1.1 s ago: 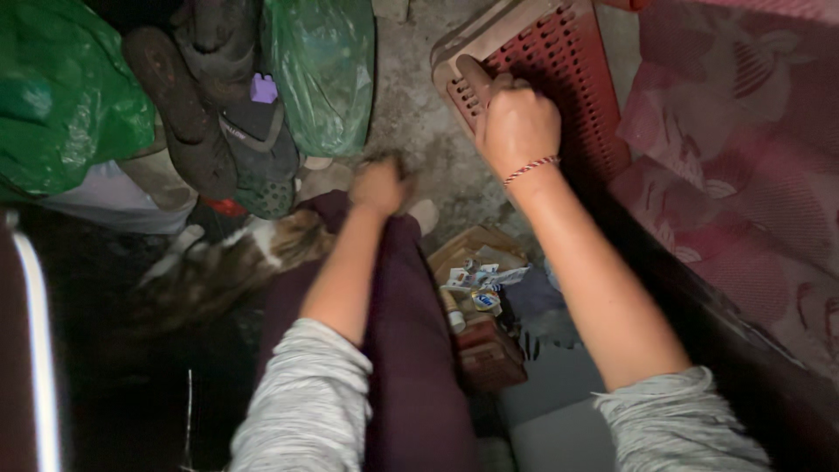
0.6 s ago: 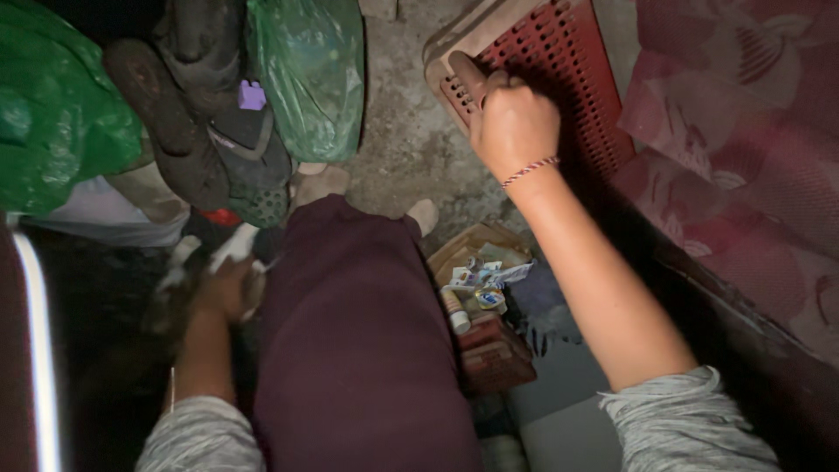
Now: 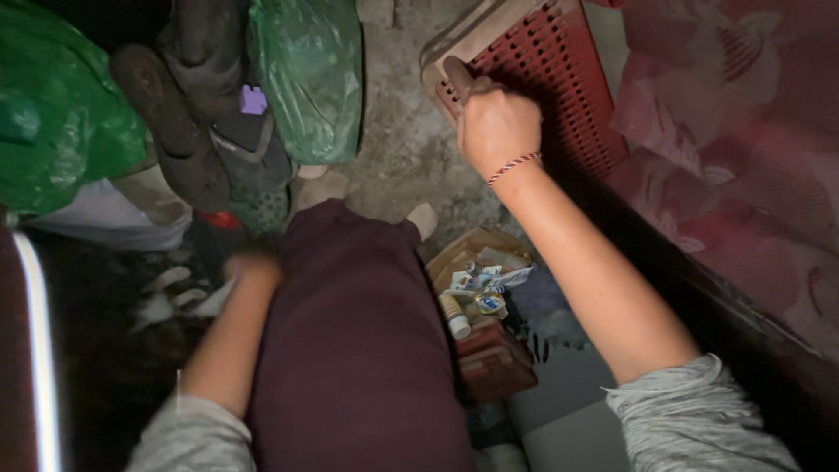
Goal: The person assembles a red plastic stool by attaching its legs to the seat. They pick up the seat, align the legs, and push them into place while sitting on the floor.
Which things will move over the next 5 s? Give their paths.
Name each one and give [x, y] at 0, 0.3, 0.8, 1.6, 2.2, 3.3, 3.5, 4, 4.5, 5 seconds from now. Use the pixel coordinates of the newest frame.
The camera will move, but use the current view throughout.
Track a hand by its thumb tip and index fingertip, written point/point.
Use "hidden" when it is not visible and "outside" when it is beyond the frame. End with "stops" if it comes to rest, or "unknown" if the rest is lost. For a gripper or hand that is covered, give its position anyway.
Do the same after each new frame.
red perforated plastic stool seat: [540, 81] [537, 91] [548, 99] [526, 109] [532, 117] [556, 130] [560, 133] [564, 143] stops
red tubular plastic stool leg: [461, 79] [466, 79] [472, 75] [471, 69] [467, 67] hidden hidden hidden hidden [481, 65]
left hand: [288, 255]/[284, 251] [444, 111]/[428, 83] [452, 80]/[452, 55] [457, 96]/[439, 39] [460, 78]/[437, 49] [454, 80]/[428, 61] [457, 84]/[428, 59] [449, 86]/[432, 57] [447, 82]/[439, 56] [449, 91]/[442, 57]
right hand: [471, 110]/[485, 100] [468, 108]/[492, 97] [476, 100]/[465, 59] [473, 88]/[455, 51] [460, 64]/[480, 78] [475, 76]/[477, 86] [477, 77]/[479, 85] [471, 83]/[483, 88] [477, 75]/[487, 88] [478, 84]/[492, 93]

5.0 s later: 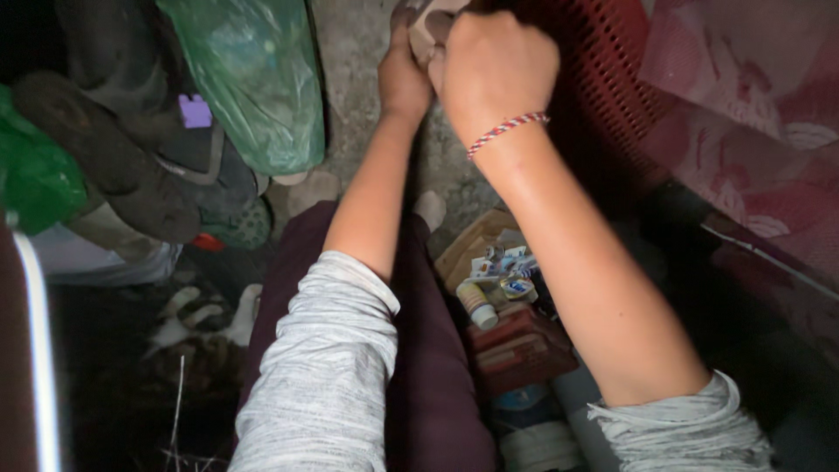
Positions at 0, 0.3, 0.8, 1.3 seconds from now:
red perforated plastic stool seat: [583, 79] [578, 88] [589, 102] [631, 118]
red tubular plastic stool leg: [440, 28] [439, 25] [450, 39] [460, 45]
left hand: [427, 49]/[407, 9] [433, 42]/[406, 2] [440, 95]/[389, 45] [447, 227]/[407, 174]
right hand: [445, 53]/[466, 60] [442, 51]/[462, 58] [433, 69]/[469, 38] [482, 234]/[537, 182]

